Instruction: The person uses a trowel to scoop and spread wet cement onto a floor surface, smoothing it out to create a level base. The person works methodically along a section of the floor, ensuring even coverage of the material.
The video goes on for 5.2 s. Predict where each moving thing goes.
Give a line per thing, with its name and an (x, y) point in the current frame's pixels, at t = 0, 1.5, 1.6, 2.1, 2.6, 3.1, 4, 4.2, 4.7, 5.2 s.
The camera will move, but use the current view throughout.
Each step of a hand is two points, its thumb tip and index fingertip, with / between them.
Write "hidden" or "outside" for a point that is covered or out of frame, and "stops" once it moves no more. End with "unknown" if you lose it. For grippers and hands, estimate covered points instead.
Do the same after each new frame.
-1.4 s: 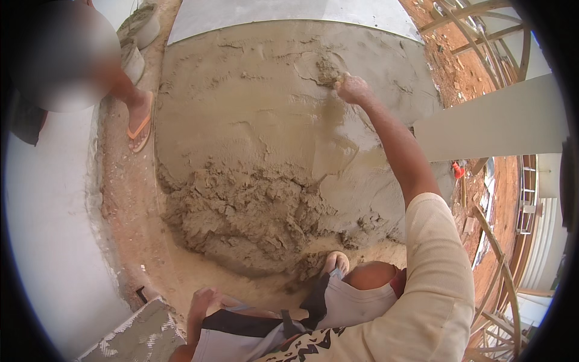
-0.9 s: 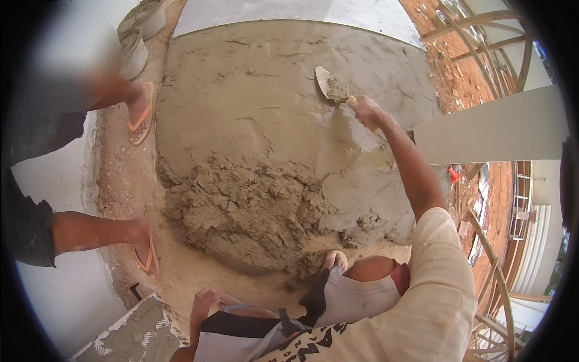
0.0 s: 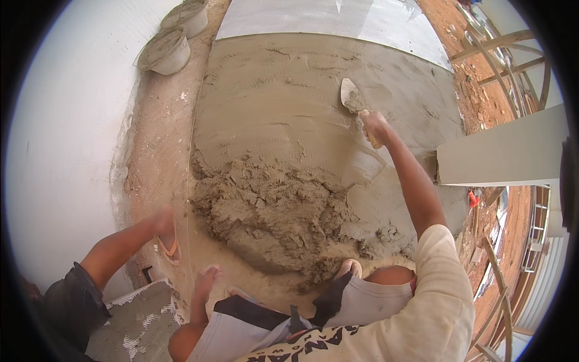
steel trowel with wooden handle: (356, 104) (281, 125) (287, 99) (292, 76) (319, 71) (336, 72) (310, 80) (273, 86) (305, 67) (252, 95)
left hand: (216, 267)/(220, 266) (176, 199)/(157, 198) (181, 197)/(160, 197) (182, 198)/(160, 199) stops
right hand: (358, 115)/(362, 124) (305, 151)/(304, 140) (307, 128)/(309, 114) (303, 87)/(315, 76) (324, 75)/(335, 75) (339, 77)/(348, 84) (313, 86)/(317, 95) (279, 94)/(285, 103) (307, 73)/(318, 72) (258, 106)/(269, 112)

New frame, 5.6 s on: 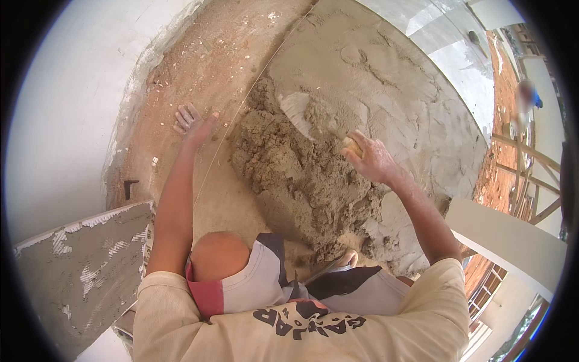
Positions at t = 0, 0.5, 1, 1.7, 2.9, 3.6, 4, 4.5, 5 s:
steel trowel with wooden handle: (317, 124) (289, 131) (279, 123) (304, 117) (307, 110) (306, 173) (320, 136) (297, 93) (311, 68)
right hand: (345, 150)/(350, 138) (316, 151)/(321, 138) (304, 136)/(313, 125) (310, 129)/(312, 141) (325, 122)/(332, 110) (329, 188)/(332, 170) (328, 143)/(323, 145) (314, 112)/(315, 113) (326, 81)/(334, 76)

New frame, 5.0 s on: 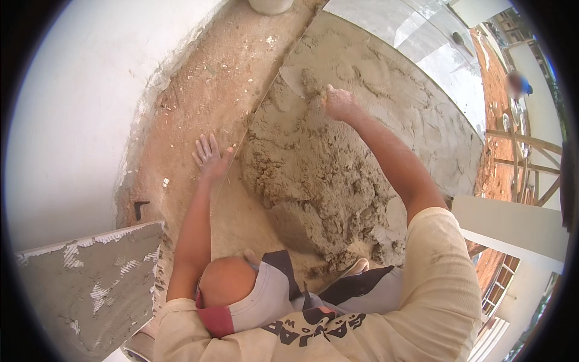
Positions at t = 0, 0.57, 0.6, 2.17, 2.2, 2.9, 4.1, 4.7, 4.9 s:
steel trowel with wooden handle: (308, 88) (288, 126) (290, 122) (350, 80) (348, 80) (366, 60) (366, 82) (367, 164) (392, 179)
right hand: (323, 99)/(331, 94) (310, 131)/(316, 122) (313, 127)/(319, 118) (350, 95)/(356, 100) (349, 95)/(355, 98) (371, 70)/(373, 74) (373, 89)/(374, 99) (377, 198)/(381, 186) (388, 227)/(399, 214)

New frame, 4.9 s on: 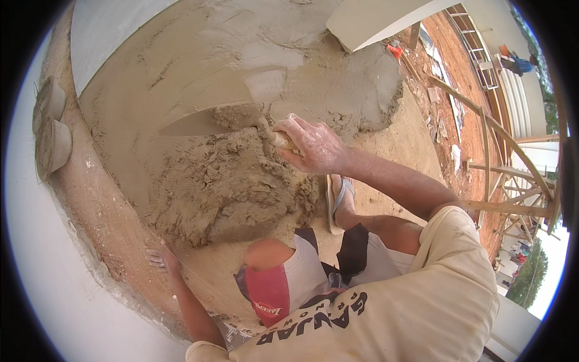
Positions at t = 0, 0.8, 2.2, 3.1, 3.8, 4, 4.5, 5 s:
steel trowel with wooden handle: (231, 122) (310, 153) (215, 226) (330, 145) (217, 185) (215, 195) (203, 204) (179, 194)
left hand: (161, 239)/(147, 250) (150, 230)/(143, 239) (255, 252)/(249, 248) stops
right hand: (283, 151)/(279, 128) (329, 200)/(331, 175) (240, 227)/(233, 215) (356, 171)/(353, 154) (255, 187)/(242, 177) (252, 193)/(237, 183) (239, 202)/(229, 195) (220, 196)/(206, 184)

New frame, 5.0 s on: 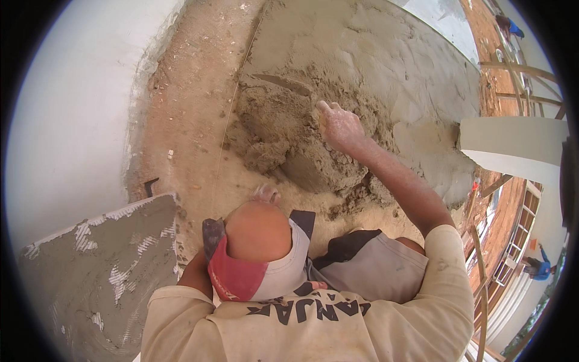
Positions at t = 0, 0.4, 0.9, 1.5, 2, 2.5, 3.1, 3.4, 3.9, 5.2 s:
steel trowel with wooden handle: (296, 91) (279, 115) (342, 98) (322, 154) (326, 167) (379, 188) (322, 181) (322, 169) (386, 175) (321, 164)
left hand: (274, 194)/(273, 190) (274, 194)/(273, 191) (276, 194)/(274, 191) (275, 196)/(274, 193) (274, 193)/(273, 191) (233, 152)/(231, 151) outside outside (258, 4)/(251, 3) (203, 17)/(195, 14)
right hand: (320, 126)/(319, 109) (305, 140)/(305, 134) (351, 138)/(353, 118) (341, 187)/(342, 170) (335, 187)/(328, 183) (381, 212)/(385, 196) (344, 212)/(348, 195) (337, 197)/(346, 188) (389, 199)/(393, 200) (335, 174)/(331, 187)

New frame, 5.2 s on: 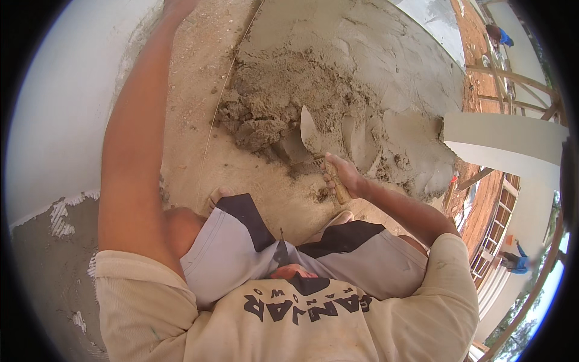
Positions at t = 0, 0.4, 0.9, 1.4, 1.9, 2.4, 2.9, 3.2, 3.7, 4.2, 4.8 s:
steel trowel with wooden handle: (316, 145) (282, 143) (269, 148) (278, 113) (258, 123) (259, 126) (256, 128) (259, 92) (315, 73) (280, 80) (279, 79)
left hand: outside outside outside outside (219, 98)/(208, 92) (224, 96)/(216, 87) (222, 99)/(219, 89) (225, 97)/(221, 86) (221, 86)/(214, 81) (212, 85)/(199, 77) (211, 102)/(187, 84)
right hand: (329, 155)/(325, 168) (293, 155)/(293, 170) (297, 161)/(310, 151) (296, 125)/(306, 130) (269, 133)/(276, 150) (273, 135)/(287, 141) (272, 137)/(286, 133) (275, 105)/(288, 100) (323, 83)/(319, 96) (299, 78)/(306, 91) (294, 78)/(305, 92)

